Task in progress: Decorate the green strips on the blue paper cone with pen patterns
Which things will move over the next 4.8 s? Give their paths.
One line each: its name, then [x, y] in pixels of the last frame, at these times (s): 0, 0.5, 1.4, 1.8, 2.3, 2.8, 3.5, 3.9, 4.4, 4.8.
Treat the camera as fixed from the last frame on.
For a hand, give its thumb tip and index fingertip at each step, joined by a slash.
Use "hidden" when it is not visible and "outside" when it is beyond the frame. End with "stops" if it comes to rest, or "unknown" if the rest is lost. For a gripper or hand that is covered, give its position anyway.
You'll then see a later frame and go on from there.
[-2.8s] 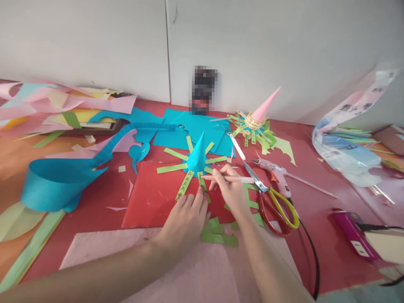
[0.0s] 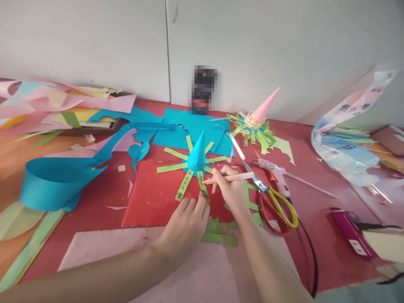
pink pen: [230, 178] [231, 178] [230, 183] [224, 186] [223, 186] [222, 185] [224, 184] [227, 185] [231, 184] [233, 184]
left hand: [203, 213]/[205, 204] [204, 214]/[204, 204] [210, 213]/[207, 192] [211, 210]/[203, 185] [208, 206]/[201, 181] [212, 220]/[208, 197] [225, 251]/[218, 255] [224, 256]/[217, 259] [228, 270]/[229, 266] [220, 237]/[233, 229]
right hand: [214, 170]/[220, 183] [216, 171]/[222, 183] [220, 169]/[219, 165] [213, 175]/[214, 167] [212, 175]/[213, 167] [213, 175]/[212, 167] [213, 173]/[214, 167] [216, 171]/[214, 168] [221, 169]/[218, 167] [224, 168]/[219, 165]

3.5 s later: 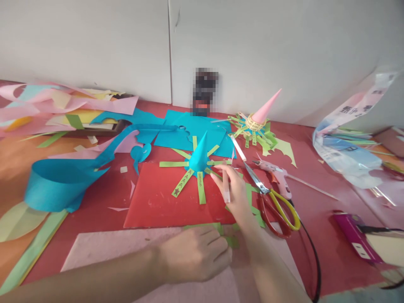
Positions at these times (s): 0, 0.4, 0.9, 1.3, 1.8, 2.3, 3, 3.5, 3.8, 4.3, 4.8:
pink pen: [226, 186] [229, 186] [233, 186] [235, 185] [250, 184] [230, 186] [230, 186] [232, 187] [230, 187] [230, 187] [234, 191]
left hand: [227, 253]/[219, 257] [226, 258]/[219, 262] [230, 272]/[231, 269] [222, 239]/[235, 231] [214, 227]/[205, 199] [211, 225]/[204, 200] [211, 225]/[205, 202] [212, 228]/[203, 208] stops
right hand: [215, 175]/[215, 169] [217, 173]/[216, 169] [223, 171]/[220, 168] [226, 170]/[221, 167] [231, 167]/[224, 179] [209, 177]/[217, 190] [209, 178]/[216, 191] [211, 178]/[219, 191] [209, 179]/[217, 191] [210, 180]/[218, 192] [212, 179]/[220, 195]

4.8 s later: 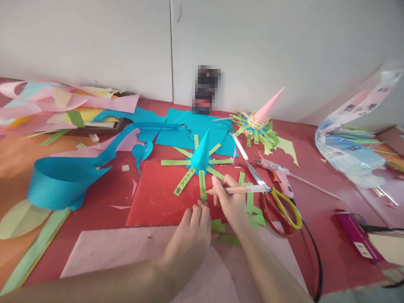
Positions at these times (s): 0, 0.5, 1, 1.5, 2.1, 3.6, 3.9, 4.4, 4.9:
right hand: [214, 178]/[221, 193] [209, 182]/[219, 196] [211, 182]/[219, 195] [213, 184]/[220, 197] [210, 184]/[219, 198] [209, 188]/[219, 200] [210, 185]/[219, 197] [211, 185]/[220, 197] [212, 188]/[221, 199]

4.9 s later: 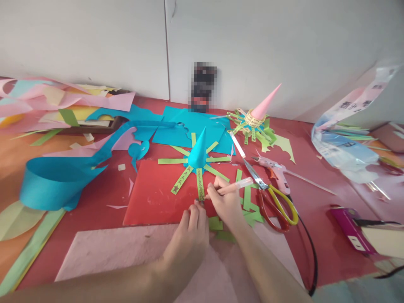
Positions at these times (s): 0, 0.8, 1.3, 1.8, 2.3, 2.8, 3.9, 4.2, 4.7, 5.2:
pink pen: [230, 189] [229, 188] [229, 188] [229, 188] [230, 188] [231, 188] [250, 183] [266, 180] [280, 179] [283, 179]
left hand: [207, 225]/[202, 208] [206, 224]/[202, 207] [207, 225]/[203, 207] [203, 223]/[202, 207] [206, 224]/[202, 207] [206, 226]/[202, 208] [211, 227]/[202, 208] [204, 188]/[195, 199] [215, 128]/[209, 131] [223, 117]/[218, 121]
right hand: [210, 186]/[219, 196] [208, 184]/[218, 195] [208, 183]/[218, 194] [207, 185]/[217, 196] [210, 183]/[219, 195] [211, 183]/[219, 195] [226, 174]/[234, 188] [245, 167]/[250, 184] [260, 165]/[261, 179] [262, 166]/[264, 179]

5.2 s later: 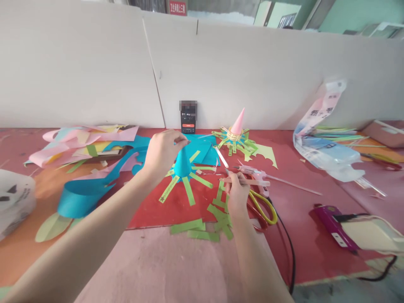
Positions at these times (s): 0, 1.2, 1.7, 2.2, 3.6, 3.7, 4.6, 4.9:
pink pen: [247, 181] [236, 182] [218, 184] hidden [203, 180] stops
left hand: [188, 141]/[188, 143] [184, 158]/[184, 151] [184, 201]/[186, 198] [187, 209]/[187, 195] stops
right hand: [231, 172]/[233, 183] [222, 175]/[224, 185] [203, 175]/[209, 187] unknown

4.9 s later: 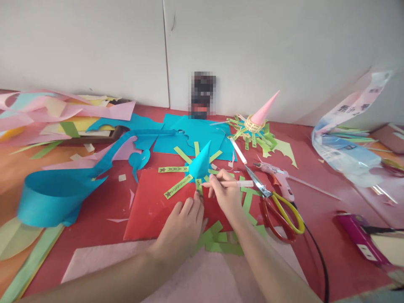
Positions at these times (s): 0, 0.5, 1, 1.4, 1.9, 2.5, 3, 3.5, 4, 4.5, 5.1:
left hand: [203, 216]/[202, 200] [203, 216]/[201, 200] [203, 215]/[202, 200] [202, 215]/[201, 200] [203, 216]/[200, 201] [204, 218]/[199, 202] [203, 219]/[199, 202] [203, 221]/[199, 204] [203, 222]/[199, 205] [204, 222]/[199, 205] [208, 226]/[201, 209]
right hand: [211, 174]/[216, 186] [208, 175]/[214, 187] [209, 176]/[216, 187] [210, 176]/[217, 188] [208, 178]/[215, 189] [209, 179]/[217, 189] [207, 180]/[215, 190] [214, 174]/[219, 188] [209, 180]/[218, 193] stops

